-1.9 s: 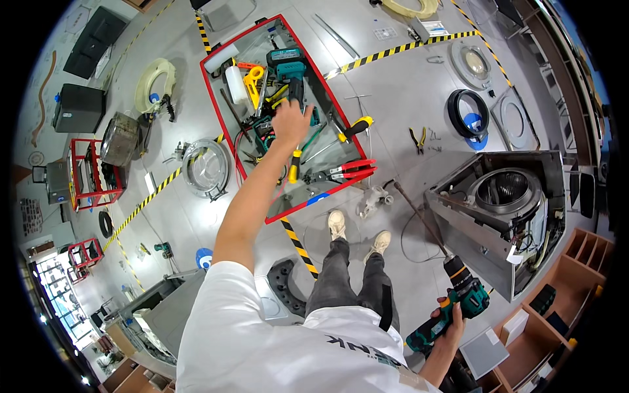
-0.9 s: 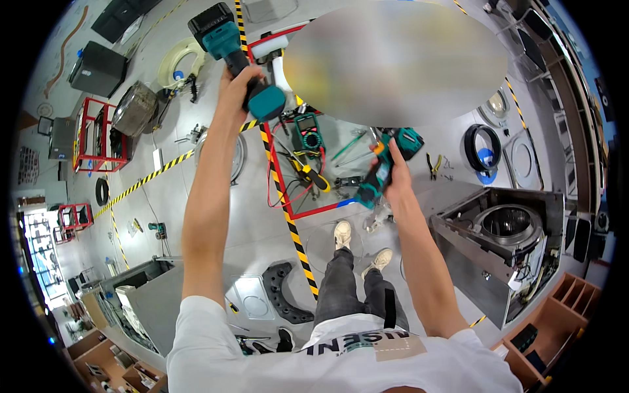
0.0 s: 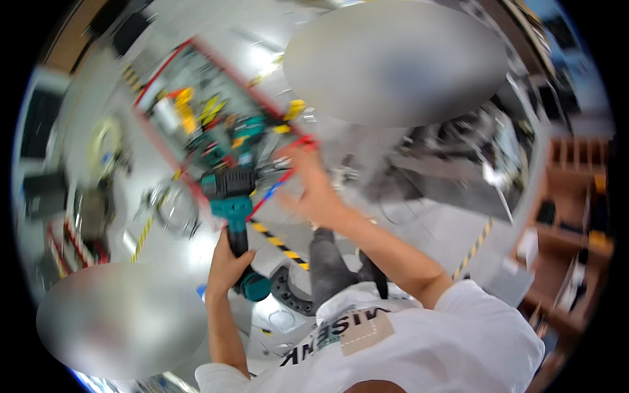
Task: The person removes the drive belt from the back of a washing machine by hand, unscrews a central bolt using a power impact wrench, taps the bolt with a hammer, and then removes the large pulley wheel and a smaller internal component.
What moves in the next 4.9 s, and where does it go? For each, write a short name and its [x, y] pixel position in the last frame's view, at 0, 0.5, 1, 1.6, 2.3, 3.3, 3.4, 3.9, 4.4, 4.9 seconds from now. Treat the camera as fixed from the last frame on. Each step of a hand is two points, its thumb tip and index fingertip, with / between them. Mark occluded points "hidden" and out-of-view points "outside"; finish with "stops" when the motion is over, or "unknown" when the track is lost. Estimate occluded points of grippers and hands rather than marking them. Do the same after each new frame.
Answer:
teal impact wrench: [235, 216] [456, 289] [500, 308] [543, 253] [525, 214] [470, 180] [469, 179] [467, 172] stops
left hand: [252, 251]/[239, 231] [425, 302]/[425, 291] [524, 267]/[520, 267] [505, 246]/[499, 249] [493, 232]/[490, 233] [483, 207]/[478, 201] stops
right hand: [282, 193]/[280, 162] [432, 299]/[446, 275] [489, 314]/[490, 308] [537, 255]/[530, 251] [520, 222]/[520, 222] [471, 183]/[469, 181] [470, 182]/[468, 180] [468, 177]/[464, 174] [466, 173]/[464, 171] [464, 172]/[462, 171]

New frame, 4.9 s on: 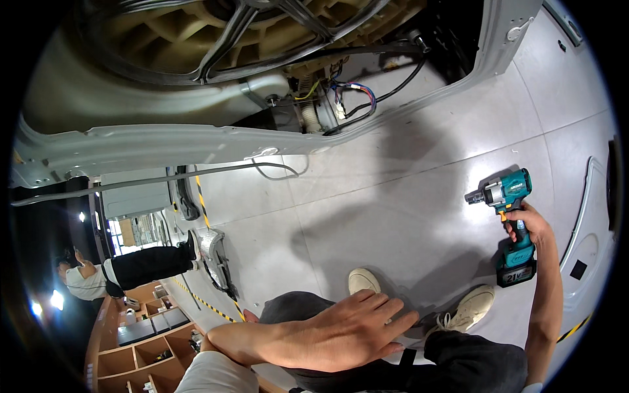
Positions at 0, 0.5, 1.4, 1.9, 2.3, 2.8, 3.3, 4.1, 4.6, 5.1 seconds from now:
teal impact wrench: [511, 209] [517, 212] [522, 224] [528, 230] [527, 246] hidden hidden [411, 364] [495, 269] [494, 263]
black rubber drive belt: [359, 51] [359, 51] [359, 51] [359, 51] [359, 51] [359, 51] [359, 51] [359, 51] [377, 46] [340, 44]
left hand: [397, 346]/[411, 316] [330, 167]/[299, 121] [308, 134]/[284, 107] [301, 137]/[273, 108] [361, 176]/[345, 159] [552, 194]/[564, 183] [504, 210]/[499, 208] [390, 99]/[402, 97] [336, 41]/[340, 46] [214, 39]/[167, 34]

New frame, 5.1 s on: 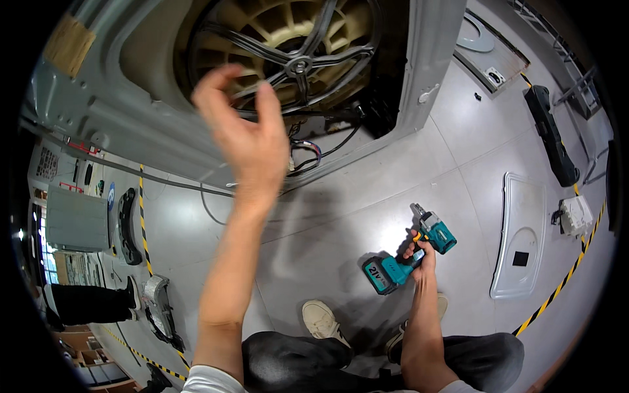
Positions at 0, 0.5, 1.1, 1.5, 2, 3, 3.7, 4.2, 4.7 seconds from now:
teal impact wrench: [420, 246] [422, 247] [422, 246] [422, 248] [446, 264] stops
black rubber drive belt: [320, 113] [320, 113] [320, 113] [320, 113] [320, 113] [334, 106] [333, 105] [330, 111] [336, 111]
large spoked metal pulley wheel: [300, 67] [299, 67] [300, 67] [301, 66] [298, 67] [310, 55] [303, 66] [302, 67] [314, 64]
left hand: [265, 91]/[240, 75] [260, 46]/[202, 21] [259, 42]/[202, 24] [253, 46]/[201, 24] [255, 47]/[205, 20] [303, 19]/outside [260, 40]/outside [256, 41]/outside [307, 34]/outside
right hand: [419, 242]/[413, 232] [421, 240]/[414, 237] [423, 241]/[422, 246] [424, 243]/[420, 244] [419, 175]/[418, 172] [369, 67]/[367, 76] [370, 61]/[370, 70] [368, 74]/[370, 79] [370, 59]/[370, 65]

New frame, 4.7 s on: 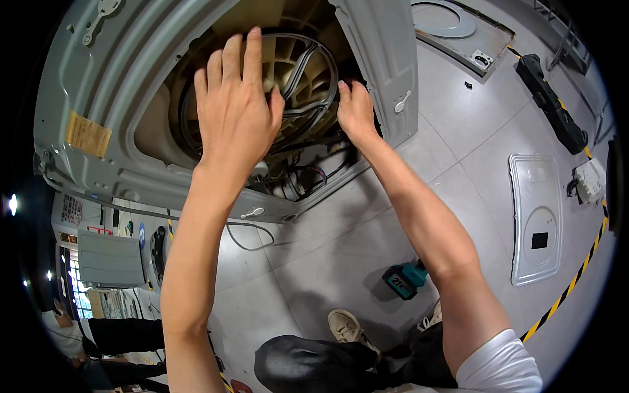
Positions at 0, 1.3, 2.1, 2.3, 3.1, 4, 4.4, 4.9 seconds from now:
large spoked metal pulley wheel: [279, 112] [268, 119] [275, 112] [273, 110] [279, 108] [247, 110] [280, 118] [275, 122]
left hand: [268, 89]/[258, 34] [233, 108]/[217, 61] [260, 83]/[248, 36] [253, 87]/[236, 42] [266, 81]/[261, 34] [286, 83]/[269, 39] [319, 72]/[292, 29] [328, 76]/[297, 38]
right hand: [342, 83]/[346, 86] [341, 84]/[346, 84] [347, 99]/[350, 97] [347, 95]/[349, 96] [349, 100]/[351, 103] [350, 111]/[354, 113] [385, 91]/[389, 88] [382, 95]/[393, 91]

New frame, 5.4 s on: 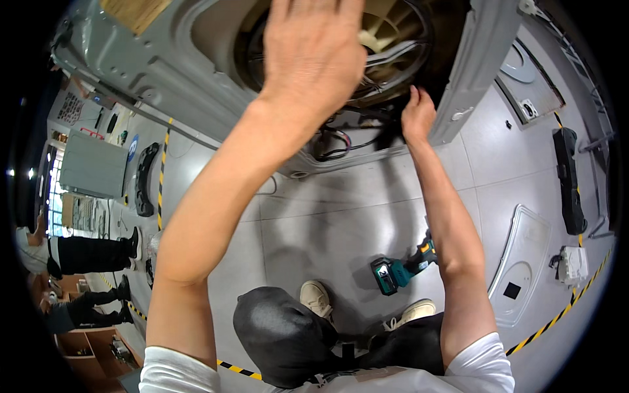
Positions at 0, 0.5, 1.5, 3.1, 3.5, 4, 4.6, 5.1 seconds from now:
black rubber drive belt: [378, 102] [368, 110] [369, 108] [367, 111] [366, 110] [370, 112] [366, 110] [369, 101]
left hand: [376, 41]/outside [351, 39]/outside [366, 33]/outside [371, 29]/outside [359, 29]/outside [368, 45]/outside [391, 25]/outside [371, 42]/outside
right hand: [415, 86]/[415, 88] [409, 90]/[411, 95] [409, 91]/[408, 95] [413, 82]/[423, 74] [412, 83]/[414, 82] [416, 71]/[419, 71] [393, 84]/[419, 72] [403, 101]/[413, 87]

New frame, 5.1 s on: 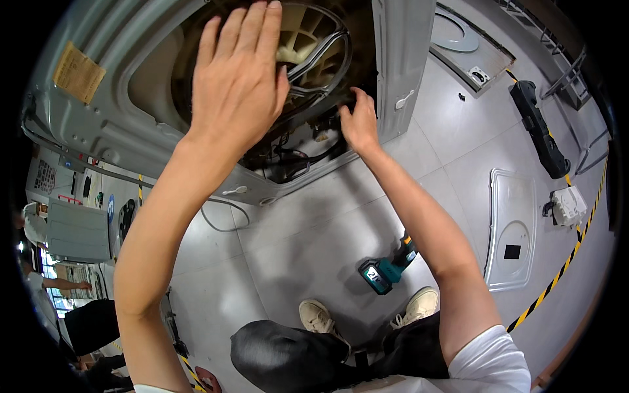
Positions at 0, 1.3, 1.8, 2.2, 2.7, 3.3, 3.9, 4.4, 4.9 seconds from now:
teal impact wrench: [402, 257] [402, 257] [402, 257] [402, 257] [406, 243] [420, 236] [389, 248] [361, 261] [342, 263]
black rubber drive belt: [310, 116] [232, 200] [540, 267] [505, 309] [498, 310] stops
large spoked metal pulley wheel: [287, 82] [276, 88] stops
left hand: [285, 62]/[299, 3] [171, 131]/[205, 115] [391, 206]/[397, 192] [380, 235]/[379, 221] [356, 271]/[353, 265] [369, 280]/[361, 266] [379, 265]/[383, 243] [380, 278]/[388, 250] [376, 286]/[386, 258]
right hand: [345, 107]/[353, 90] [388, 242]/[397, 212] [576, 308]/[576, 312] [488, 332]/[505, 323] [404, 252]/[405, 254] [411, 243]/[412, 245] [413, 233]/[408, 210] [399, 257]/[399, 230] [386, 269]/[388, 242]

